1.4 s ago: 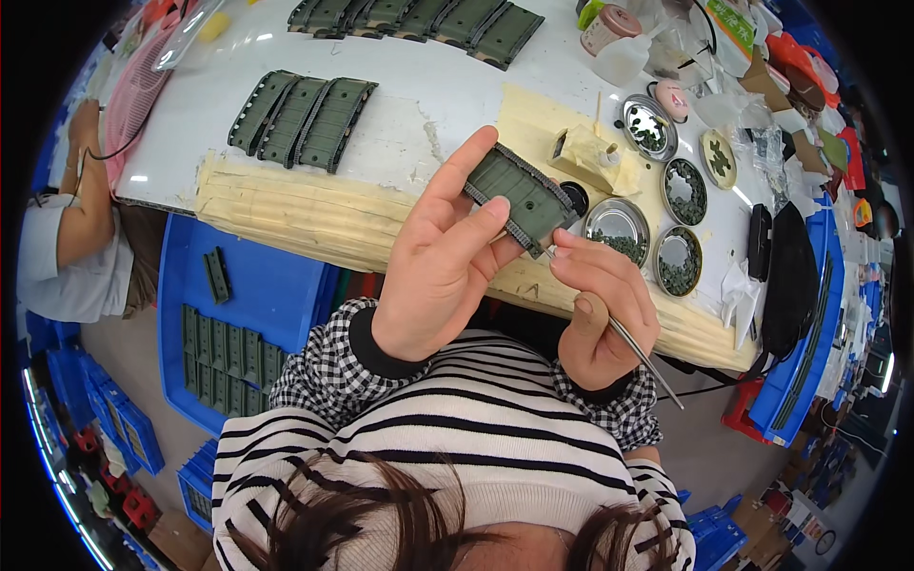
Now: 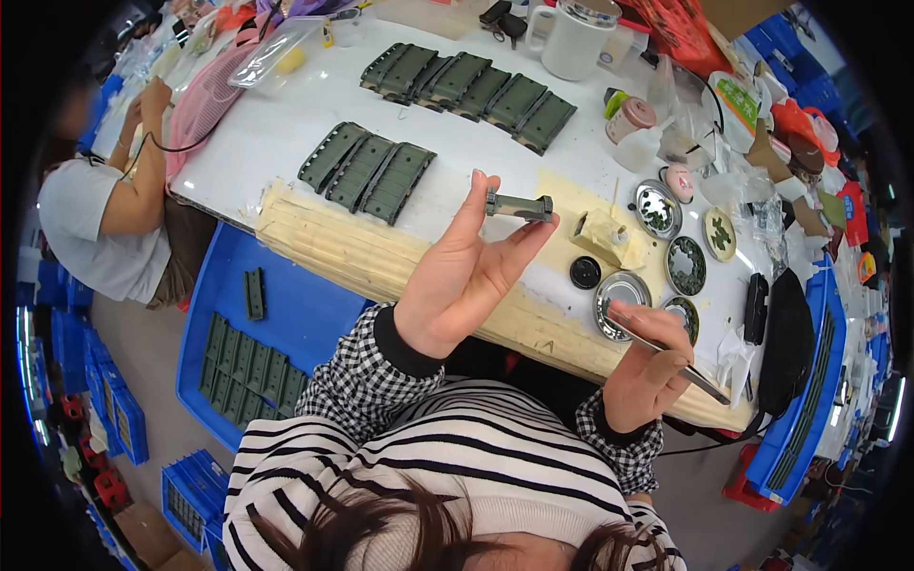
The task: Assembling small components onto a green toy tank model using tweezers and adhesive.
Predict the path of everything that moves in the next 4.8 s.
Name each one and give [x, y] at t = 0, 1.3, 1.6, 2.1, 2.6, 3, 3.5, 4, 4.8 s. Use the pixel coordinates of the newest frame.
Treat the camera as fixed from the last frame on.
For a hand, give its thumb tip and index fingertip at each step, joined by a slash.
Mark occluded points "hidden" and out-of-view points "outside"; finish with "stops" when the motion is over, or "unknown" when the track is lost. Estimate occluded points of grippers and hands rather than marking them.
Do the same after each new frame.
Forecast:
green camouflage toy tank hull: [518, 208] [547, 257] [542, 257] [542, 255] [547, 255] [544, 256] [544, 258] [546, 256] [536, 227]
metal tweezers: [667, 358] [613, 394] [611, 395] [614, 390] [651, 376] [647, 378] [648, 378] [655, 367] [629, 299]
left hand: [471, 178]/[503, 181] [501, 217]/[514, 194] [502, 221]/[508, 197] [500, 222]/[507, 199] [527, 262]/[502, 175] [528, 267]/[492, 183] [522, 269]/[494, 191] [510, 253]/[508, 189] [487, 195]/[535, 217]
right hand: [684, 361]/[632, 319] [572, 354]/[587, 315] [582, 349]/[583, 313] [573, 348]/[584, 305] [630, 376]/[617, 318] [608, 366]/[612, 318] [621, 356]/[612, 315] [642, 362]/[623, 307] [586, 284]/[605, 258]

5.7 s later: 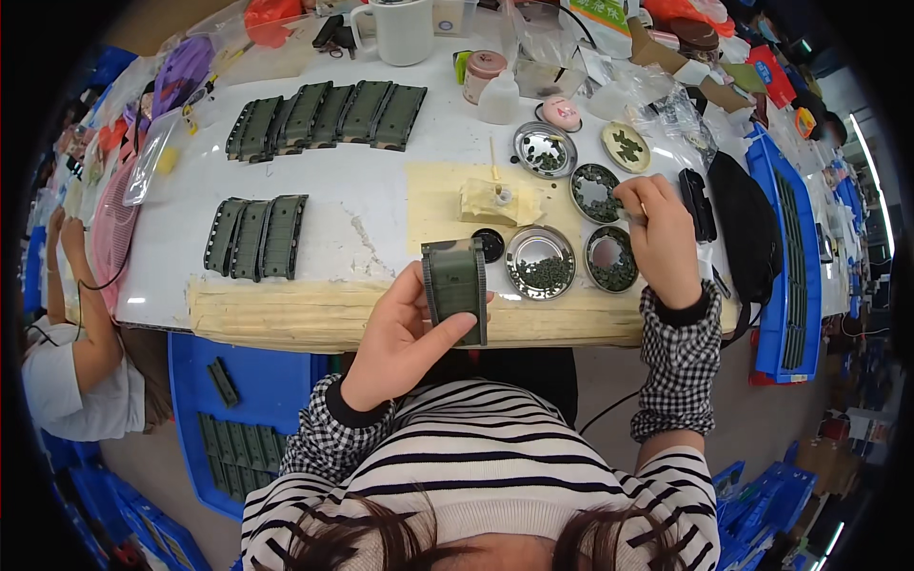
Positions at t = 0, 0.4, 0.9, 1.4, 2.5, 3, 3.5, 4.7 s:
green camouflage toy tank hull: [456, 290] [458, 289] [460, 289] [468, 300] [474, 303] [478, 304] [473, 310] [448, 302]
metal tweezers: [637, 217] [613, 192] [649, 247] [578, 290] [545, 361] [630, 293] [625, 276] [536, 335]
left hand: [468, 319]/[466, 266] [463, 317]/[455, 262] [463, 317]/[457, 260] [469, 332]/[464, 282] [477, 329]/[468, 289] [480, 332]/[476, 287] [479, 334]/[467, 266] [441, 291]/[459, 301]
right hand: [628, 207]/[628, 194] [597, 199]/[611, 197] [605, 229]/[600, 211] [513, 266]/[512, 250] [515, 297]/[498, 261] [613, 282]/[612, 268] [624, 259]/[623, 252] [466, 317]/[456, 298]

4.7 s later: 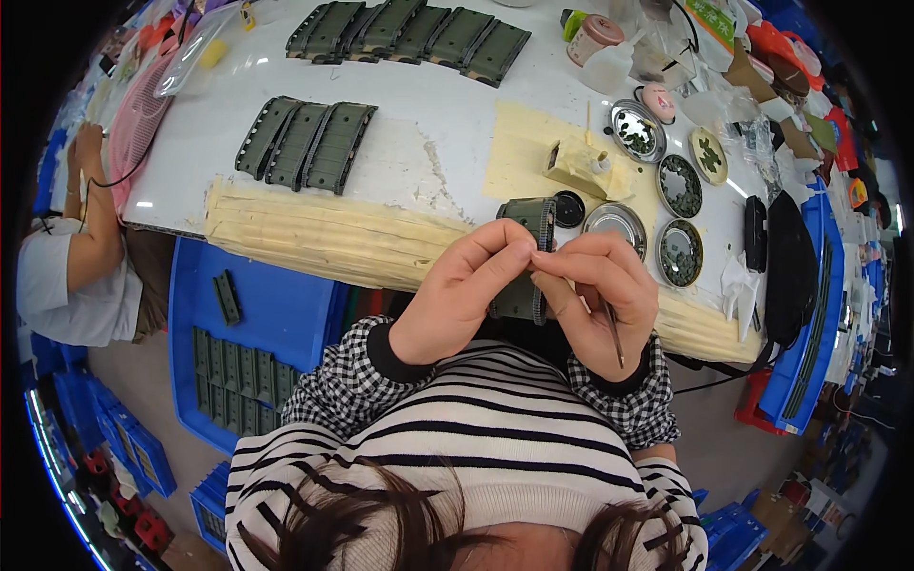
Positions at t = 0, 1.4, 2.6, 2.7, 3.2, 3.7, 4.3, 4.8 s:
green camouflage toy tank hull: [524, 258] [535, 260] [527, 251] [515, 250] [513, 269] [522, 281] [509, 250] [521, 260]
metal tweezers: [611, 317] [586, 325] [665, 281] [677, 223] [722, 271] [683, 262] [682, 220] [675, 267]
wooden glue applicator stick: [601, 157] [601, 157] [601, 157] [601, 157] [652, 185] [604, 211] [629, 163] [603, 211]
left hand: [520, 245]/[535, 260] [515, 292]/[541, 204] [518, 272]/[518, 195] [507, 250]/[521, 197] [491, 227]/[544, 219] [509, 245]/[553, 232] [507, 251]/[512, 198] [508, 273]/[551, 214]
right hand: [539, 279]/[539, 257] [578, 263]/[569, 221] [604, 231]/[628, 187] [628, 184]/[648, 150] [677, 186]/[674, 175] [637, 201]/[618, 197] [652, 165]/[655, 161] [630, 204]/[621, 195]

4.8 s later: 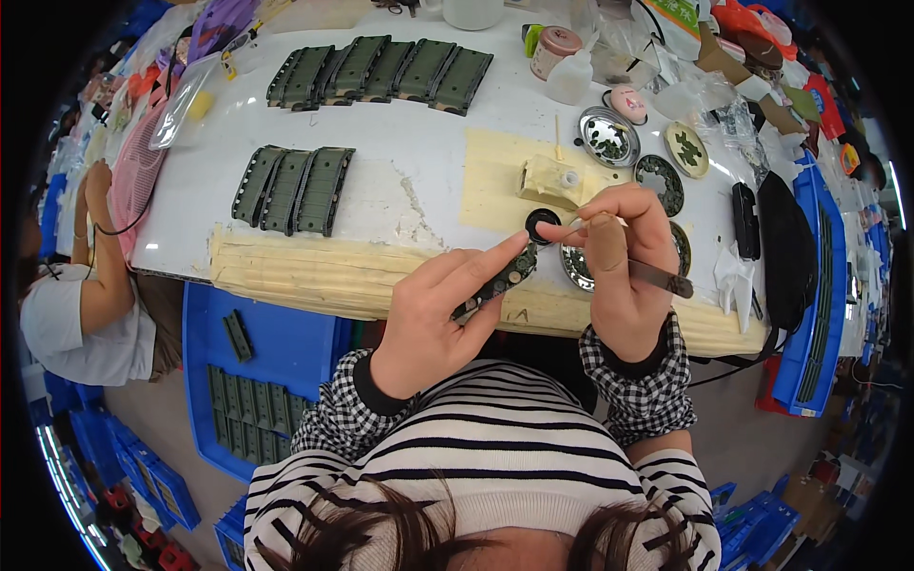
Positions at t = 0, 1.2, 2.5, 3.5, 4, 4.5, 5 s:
green camouflage toy tank hull: [496, 284] [410, 171] [363, 188] stops
green camouflage toy tank hull: [358, 67] [358, 67] [360, 25] [516, 295] [531, 302] [525, 292] [520, 291]
metal tweezers: [646, 273] [630, 226] [679, 278] [645, 283] [630, 284] [606, 337] [615, 319]
wooden glue applicator stick: [570, 227] [575, 166] stops
left hand: [491, 295]/[521, 236] [446, 195]/[407, 120] [374, 28]/[355, 15] [503, 265]/[526, 289] [510, 261]/[522, 298] [504, 255]/[525, 285] [500, 260]/[526, 252]
right hand: [592, 217]/[585, 209] [594, 183]/[609, 150] [671, 262]/[663, 242] [618, 274]/[598, 269] [604, 280]/[576, 272] [544, 342]/[549, 290] [569, 312]/[564, 281]

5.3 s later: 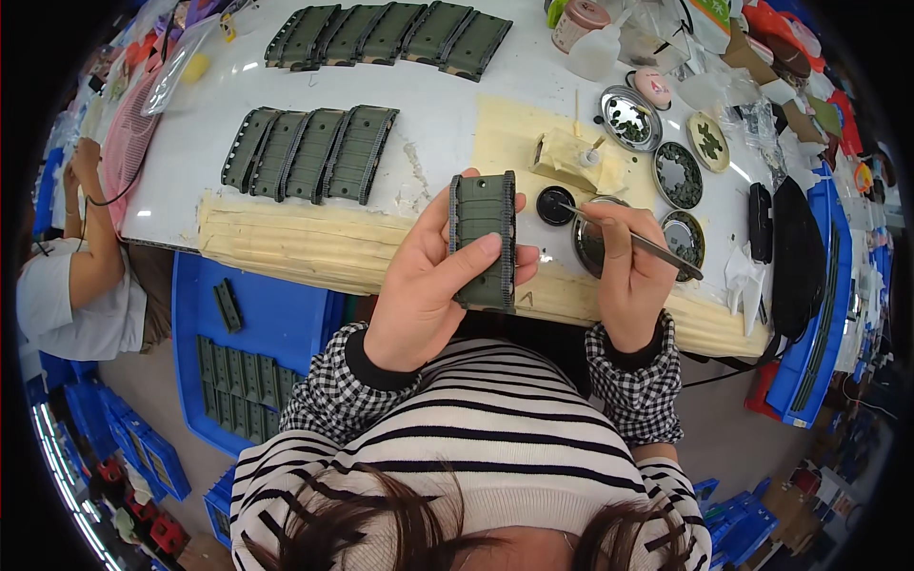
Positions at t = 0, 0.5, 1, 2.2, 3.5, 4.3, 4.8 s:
metal tweezers: [631, 238] [621, 232] [660, 275] [638, 299] [628, 309] [613, 331] [611, 342]
left hand: [488, 235]/[480, 174] [481, 239]/[485, 193] [453, 223]/[460, 189] [462, 228]/[473, 196] unknown
right hand: [602, 216]/[593, 208] [588, 214]/[582, 204] [632, 249]/[611, 236] [630, 289]/[581, 264] [624, 309]/[577, 272] [577, 313]/[563, 286] [569, 338]/[565, 299]

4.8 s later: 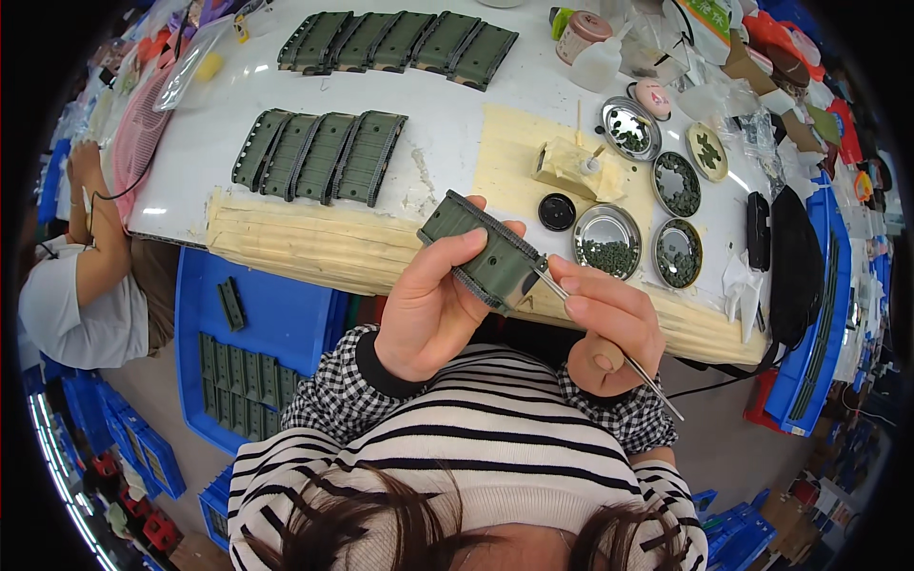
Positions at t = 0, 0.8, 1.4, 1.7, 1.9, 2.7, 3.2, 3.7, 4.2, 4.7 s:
green camouflage toy tank hull: [483, 251] [493, 253] [491, 250] [489, 251] [485, 249] [448, 223] [441, 227] [443, 226] [441, 219] [439, 220]
metal tweezers: [610, 343] [617, 355] [602, 357] [606, 362] [643, 351] outside outside outside outside outside
left hand: [466, 234]/[478, 203] [473, 234]/[488, 196] [471, 236]/[482, 198] [470, 239]/[483, 198] [468, 236]/[481, 194] [442, 222]/[456, 175] [442, 231]/[447, 184] [435, 233]/[447, 180] [433, 218]/[443, 169] [432, 218]/[440, 171]
right hand: [569, 339]/[565, 300] [565, 345]/[580, 313] [561, 340]/[571, 305] [563, 352]/[572, 311] [619, 362]/[613, 312] outside outside outside outside outside

